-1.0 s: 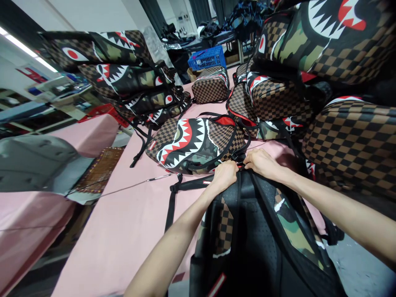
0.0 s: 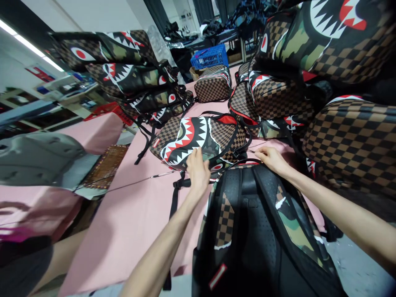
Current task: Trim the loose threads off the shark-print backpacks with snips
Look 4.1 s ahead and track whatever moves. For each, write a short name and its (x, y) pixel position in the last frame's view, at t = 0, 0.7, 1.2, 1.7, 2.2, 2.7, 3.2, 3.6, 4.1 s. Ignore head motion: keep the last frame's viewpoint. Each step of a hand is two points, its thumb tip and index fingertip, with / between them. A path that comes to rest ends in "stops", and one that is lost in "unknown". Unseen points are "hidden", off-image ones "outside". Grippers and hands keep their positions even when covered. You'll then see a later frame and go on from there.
shark-print backpack with black padded back: (257, 233) (254, 240) (240, 236) (241, 274) outside outside outside outside outside
small black thread snips: (253, 152) hidden hidden (239, 194) (231, 251) (243, 277) outside outside outside
left hand: (216, 163)/(219, 156) (208, 154)/(215, 151) (205, 172)/(211, 178) (207, 193)/(207, 202) outside/(193, 296) outside outside outside/(175, 289) (166, 282)/(168, 284)
right hand: (253, 155)/(253, 155) (228, 156)/(228, 159) (223, 161)/(226, 164) (222, 195)/(228, 206) (211, 257)/(236, 255) (218, 269)/(244, 273) outside outside outside

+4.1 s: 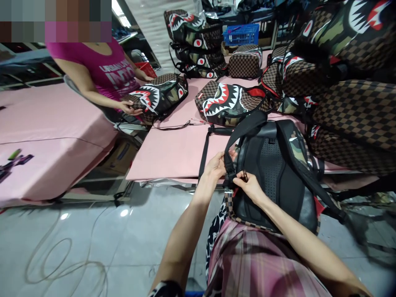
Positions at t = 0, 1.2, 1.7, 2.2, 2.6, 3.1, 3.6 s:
shark-print backpack with black padded back: (272, 175) (276, 180) (273, 180) (272, 180) (274, 183) (275, 185) (273, 180)
small black thread snips: (245, 176) (279, 171) (300, 180) (322, 189) (342, 196) (346, 200) (358, 197)
left hand: (226, 151)/(228, 151) (251, 219)/(248, 212) (246, 221)/(244, 212) (244, 221)/(242, 212) stops
right hand: (234, 180)/(234, 181) (261, 177)/(261, 176) unknown

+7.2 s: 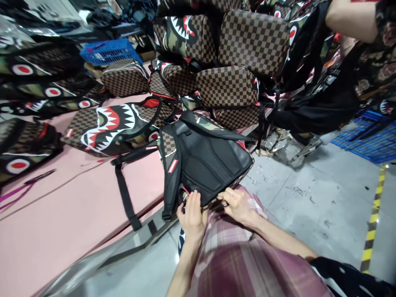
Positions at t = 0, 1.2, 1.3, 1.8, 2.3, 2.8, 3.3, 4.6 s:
small black thread snips: (223, 201) (255, 171) (255, 171) (255, 173) (257, 173) (258, 173) (257, 173) (249, 160)
left hand: (203, 207)/(199, 194) (247, 167)/(248, 169) (247, 167)/(248, 169) (247, 167)/(247, 169) (242, 166)/(242, 168) (234, 169)/(236, 170) (234, 170)/(236, 171) (164, 182)/(165, 179)
right hand: (226, 199)/(219, 197) (256, 172)/(253, 172) (257, 172)/(253, 172) (257, 172)/(253, 173) (256, 173)/(254, 174) (257, 174)/(255, 173) (255, 174)/(254, 173) (244, 166)/(246, 161)

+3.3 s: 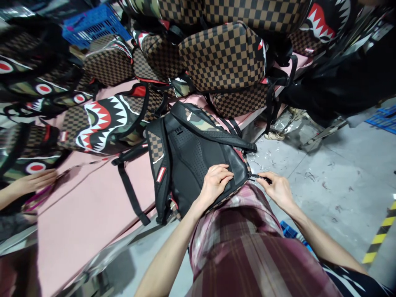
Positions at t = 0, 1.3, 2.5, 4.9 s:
shark-print backpack with black padded back: (195, 159) (196, 159) (188, 160) (183, 160)
small black thread snips: (260, 177) (250, 163) (236, 176) hidden
left hand: (231, 177)/(234, 177) (156, 190)/(158, 186) (149, 178)/(157, 169) (153, 164)/(161, 162)
right hand: (258, 178)/(257, 176) (243, 171)/(247, 162) (227, 176)/(233, 173) (162, 158)/(165, 158)

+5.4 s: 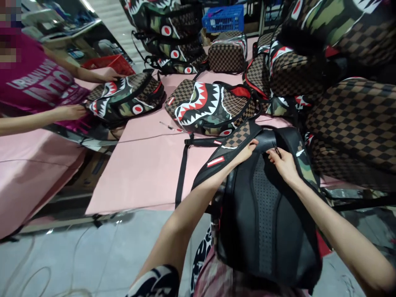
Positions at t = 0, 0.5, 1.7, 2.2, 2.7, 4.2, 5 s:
small black thread snips: (276, 150) (276, 161) (273, 199) (275, 195) (274, 195) hidden (293, 195)
right hand: (273, 151)/(269, 153) (272, 166)/(276, 163) (278, 188)/(270, 186) (281, 184)/(270, 183) (282, 183)/(270, 182) (268, 161)/(267, 162) (283, 203)/(280, 202)

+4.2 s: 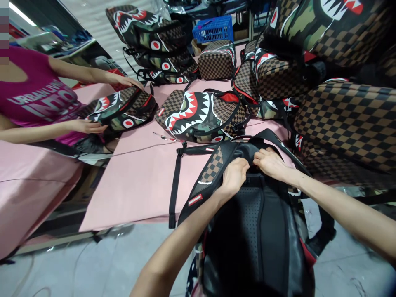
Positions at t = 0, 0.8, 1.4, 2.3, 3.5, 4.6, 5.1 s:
shark-print backpack with black padded back: (254, 214) (250, 219) (243, 231) (248, 236) (245, 218) (242, 206) (243, 210)
small black thread snips: hidden (277, 201) (268, 212) (271, 192) (262, 188) (252, 169) (274, 176)
left hand: (245, 172)/(251, 172) (243, 243)/(249, 232) (243, 252)/(249, 242) (241, 208)/(243, 207) (220, 188)/(221, 195) unknown
right hand: (256, 166)/(256, 166) (268, 210)/(266, 209) (258, 221)/(258, 217) (259, 197)/(260, 194) (261, 184)/(252, 174) (256, 170)/(244, 163) (273, 175)/(262, 165)

